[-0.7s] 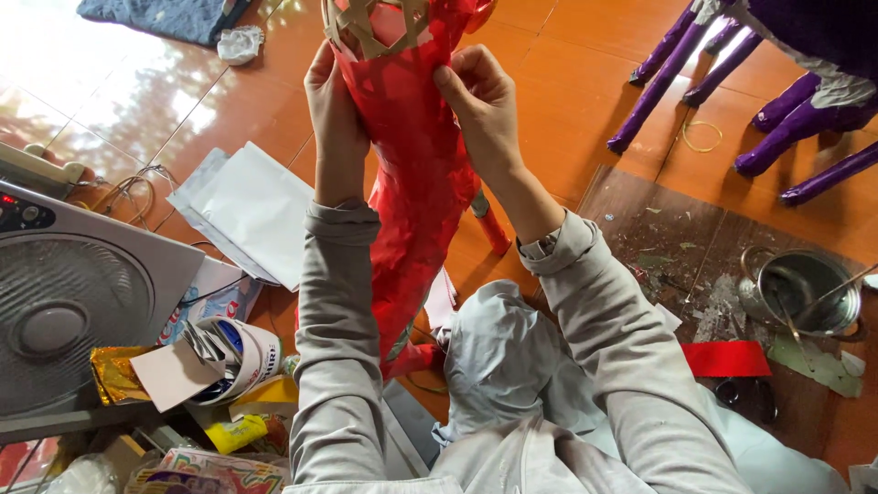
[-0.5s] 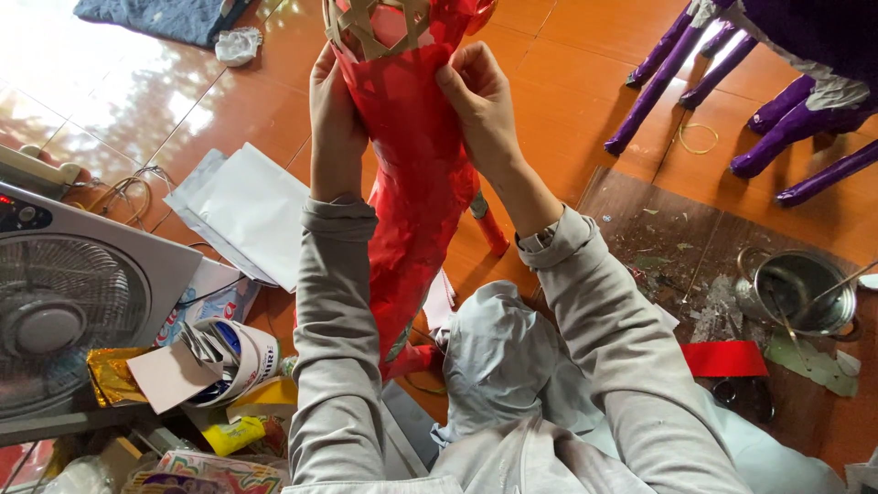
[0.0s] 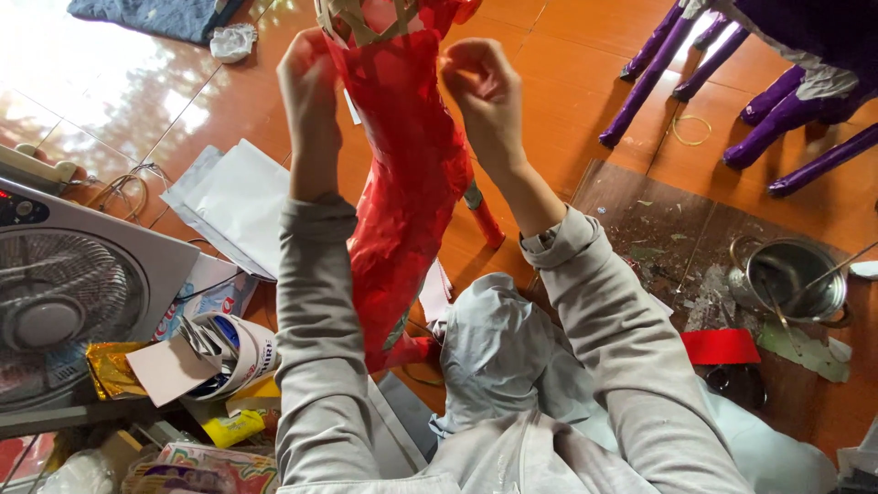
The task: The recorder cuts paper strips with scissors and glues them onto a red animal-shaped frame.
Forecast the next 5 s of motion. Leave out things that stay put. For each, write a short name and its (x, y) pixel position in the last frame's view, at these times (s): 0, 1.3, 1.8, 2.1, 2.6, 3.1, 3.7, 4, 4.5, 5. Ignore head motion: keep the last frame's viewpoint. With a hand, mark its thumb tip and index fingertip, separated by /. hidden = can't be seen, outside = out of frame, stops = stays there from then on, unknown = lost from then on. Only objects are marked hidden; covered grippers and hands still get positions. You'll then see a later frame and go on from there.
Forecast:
red paper strip with white back: (719, 347) (719, 347) (719, 347) (810, 250) (795, 267) (706, 262) (596, 220) (561, 237) (561, 230) (580, 232)
thin wooden glue brush: (829, 274) (829, 274) hidden hidden hidden (749, 314) (590, 316) (580, 308) (581, 388) (590, 393)
left hand: (332, 53)/(340, 30) (254, 85)/(262, 49) (537, 283)/(544, 277) (565, 345)/(570, 340) (580, 345)/(594, 313) (563, 332)/(564, 327) (565, 321)/(558, 321) (562, 328)/(567, 331) stops
right hand: (441, 70)/(449, 55) (465, 105)/(448, 83) (597, 337)/(599, 343) (648, 350)/(664, 340) (605, 352)/(606, 346) (750, 324)/(758, 322) (613, 340)/(608, 325) (593, 333)/(588, 320) (594, 403)/(591, 393) (609, 422)/(605, 409)

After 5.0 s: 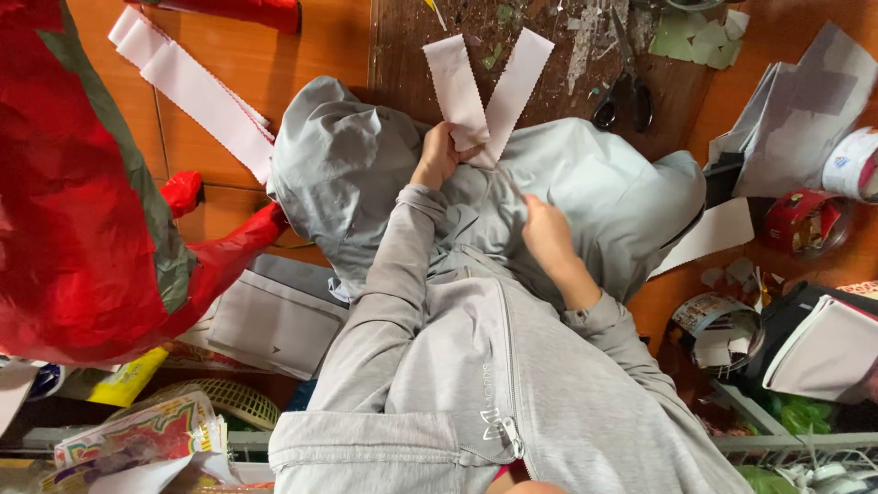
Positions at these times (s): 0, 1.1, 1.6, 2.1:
red paper strip with white back: (457, 92) (478, 86) (459, 143) (388, 288)
thin wooden glue brush: (508, 182) (503, 62) (580, 53) (738, 36)
left hand: (454, 120)/(470, 120) (463, 107)/(479, 105) (450, 127)/(467, 122) (402, 154)/(376, 119)
right hand: (533, 210)/(526, 197) (525, 100)/(519, 82) (654, 17)/(645, 21) (421, 133)/(415, 125)

